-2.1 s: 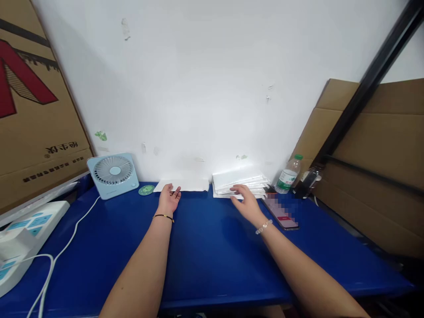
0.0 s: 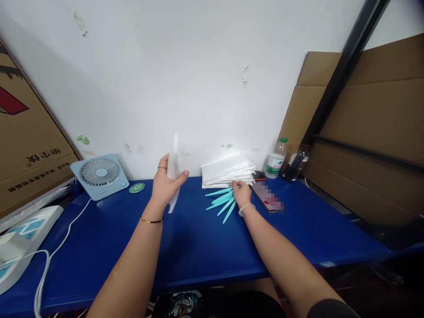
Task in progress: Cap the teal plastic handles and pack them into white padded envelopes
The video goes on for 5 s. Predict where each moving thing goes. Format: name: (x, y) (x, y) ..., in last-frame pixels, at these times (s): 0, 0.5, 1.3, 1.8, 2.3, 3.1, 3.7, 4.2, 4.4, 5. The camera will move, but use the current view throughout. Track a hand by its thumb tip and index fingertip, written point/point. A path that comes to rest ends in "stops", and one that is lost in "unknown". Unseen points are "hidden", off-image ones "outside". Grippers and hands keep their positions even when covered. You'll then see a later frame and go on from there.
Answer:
white padded envelope: (174, 174) (159, 214) stops
bunch of teal plastic handles: (223, 201) (221, 207) (227, 218) stops
teal plastic handle: hidden hidden (204, 194) (202, 198) (193, 196) (206, 195) (214, 196) (214, 196) hidden hidden
teal plastic handle: hidden hidden hidden hidden hidden (212, 205) (215, 205) (212, 196) (214, 196) hidden
left hand: (186, 174)/(176, 163) (198, 198)/(195, 189) (199, 198)/(200, 206) (206, 201)/(206, 197) (189, 197)/(189, 198) (203, 198)/(203, 197) (209, 205)/(208, 204) (208, 198)/(206, 198) (210, 198)/(207, 196) (212, 198)/(209, 201)
right hand: (234, 181)/(235, 188) (229, 185)/(226, 190) (230, 181)/(226, 178) (224, 196)/(223, 196) (228, 190)/(229, 191) (227, 204)/(227, 205) (231, 193)/(226, 189) (228, 191)/(228, 193) (230, 198)/(229, 196) (228, 200)/(231, 198)

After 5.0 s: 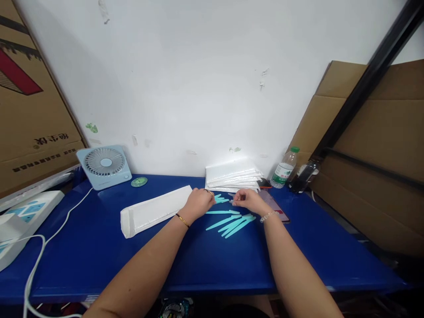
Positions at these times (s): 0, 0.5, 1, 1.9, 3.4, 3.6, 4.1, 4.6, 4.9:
teal plastic handle: (221, 212) (223, 214) (215, 198) hidden hidden hidden hidden hidden hidden
teal plastic handle: (221, 223) (221, 223) (221, 223) (205, 207) hidden hidden hidden hidden hidden
teal plastic handle: hidden hidden (233, 227) (233, 227) (230, 217) (228, 213) (223, 207) hidden hidden
teal plastic handle: (238, 228) (238, 228) (238, 228) (238, 228) (238, 228) (238, 228) (239, 231) (227, 210) (211, 214)
left hand: (215, 201)/(211, 204) (221, 212)/(218, 208) (212, 201)/(209, 204) (209, 201)/(207, 201) (227, 218)/(224, 219) (224, 213)/(223, 216) (226, 215)/(222, 211) (222, 210)/(220, 211) (211, 194)/(209, 203)
right hand: (232, 205)/(235, 203) (232, 214)/(233, 212) (236, 202)/(237, 202) (240, 203)/(242, 203) (239, 215)/(239, 215) (238, 214)/(238, 213) (252, 223)/(249, 217) (239, 210)/(240, 210) (242, 201)/(240, 200)

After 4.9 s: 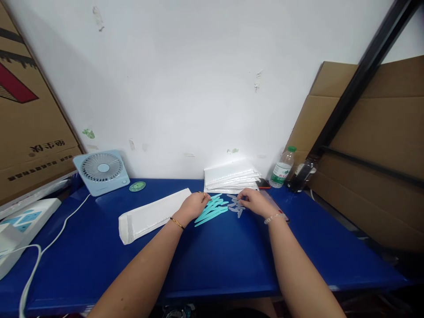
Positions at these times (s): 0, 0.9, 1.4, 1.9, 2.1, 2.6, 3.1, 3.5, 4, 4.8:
teal plastic handle: hidden (211, 195) (215, 193) (225, 208) (226, 227) (220, 231) stops
teal plastic handle: hidden hidden hidden hidden hidden hidden (219, 206) (223, 215) (218, 226) (218, 226)
clear plastic cap: hidden (229, 194) (226, 191) (232, 208) (235, 228) stops
left hand: (210, 196)/(208, 206) (210, 194)/(207, 200) (210, 192)/(208, 199) (222, 209)/(220, 214) (225, 222)/(224, 223) (214, 209)/(212, 211) (214, 207)/(212, 209) (219, 218)/(217, 220) (211, 213)/(211, 215) (209, 208)/(208, 209)
right hand: (241, 202)/(239, 201) (231, 194)/(230, 195) (230, 190)/(230, 194) (230, 199)/(232, 203) (242, 214)/(240, 211) (234, 204)/(234, 205) (233, 205)/(234, 206) (232, 217)/(231, 217) (233, 205)/(233, 205) (229, 202)/(229, 201)

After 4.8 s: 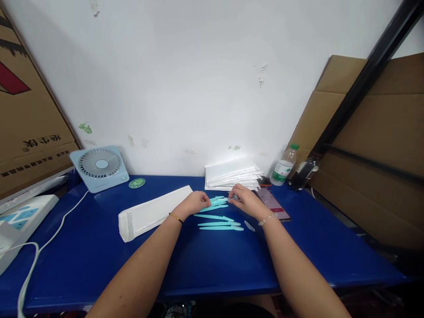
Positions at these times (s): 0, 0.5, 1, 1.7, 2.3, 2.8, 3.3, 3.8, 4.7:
teal plastic handle: (215, 207) (220, 206) (221, 208) (221, 195) (224, 202) (221, 230) stops
clear plastic cap: (250, 226) (250, 226) (240, 213) (237, 189) (233, 198) hidden hidden hidden hidden
left hand: (211, 205)/(209, 206) (214, 212)/(213, 212) (213, 211)/(213, 214) (218, 202)/(215, 203) (220, 208)/(217, 209) (210, 209)/(209, 209) (208, 207)/(209, 208) stops
right hand: (230, 200)/(231, 199) (236, 211)/(236, 209) (242, 215)/(242, 214) (239, 184)/(240, 186) (233, 191)/(236, 197) (242, 205)/(241, 206) (237, 199)/(236, 199) (236, 197)/(237, 198) (239, 201)/(238, 200)

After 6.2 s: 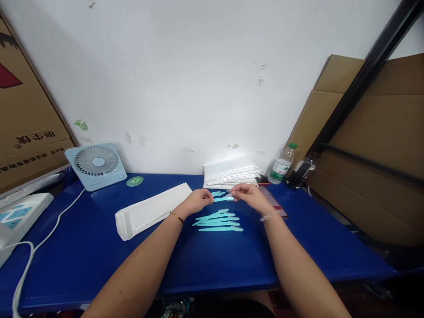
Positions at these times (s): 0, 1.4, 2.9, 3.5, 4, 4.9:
teal plastic handle: (221, 200) (221, 223) stops
left hand: (212, 201)/(212, 202) (204, 195)/(204, 199) (210, 196)/(209, 200) (208, 193)/(207, 198) (209, 194)/(208, 199) (212, 196)/(210, 201)
right hand: (232, 192)/(231, 192) (233, 198)/(232, 197) (236, 193)/(236, 195) (236, 182)/(238, 191) (236, 183)/(238, 192) (230, 188)/(233, 196)

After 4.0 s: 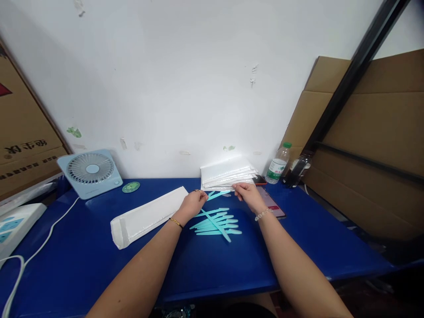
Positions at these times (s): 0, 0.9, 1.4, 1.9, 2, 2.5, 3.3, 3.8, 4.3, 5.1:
bunch of teal plastic handles: (216, 223) (216, 223) (216, 223) (216, 223) (216, 223) (216, 223) (216, 223) (221, 222) (227, 222) (225, 218)
left hand: (207, 196)/(205, 202) (209, 199)/(207, 204) (206, 202)/(204, 200) (204, 207)/(204, 207) (204, 208)/(205, 207) (202, 200)/(205, 197) (206, 201)/(210, 199) (218, 239)/(221, 203) (223, 230)/(225, 207) (216, 227)/(215, 217)
right hand: (233, 185)/(235, 194) (227, 190)/(230, 198) (227, 196)/(226, 196) (226, 201)/(227, 201) (229, 196)/(226, 194) (230, 186)/(233, 187) (222, 190)/(225, 193) unknown

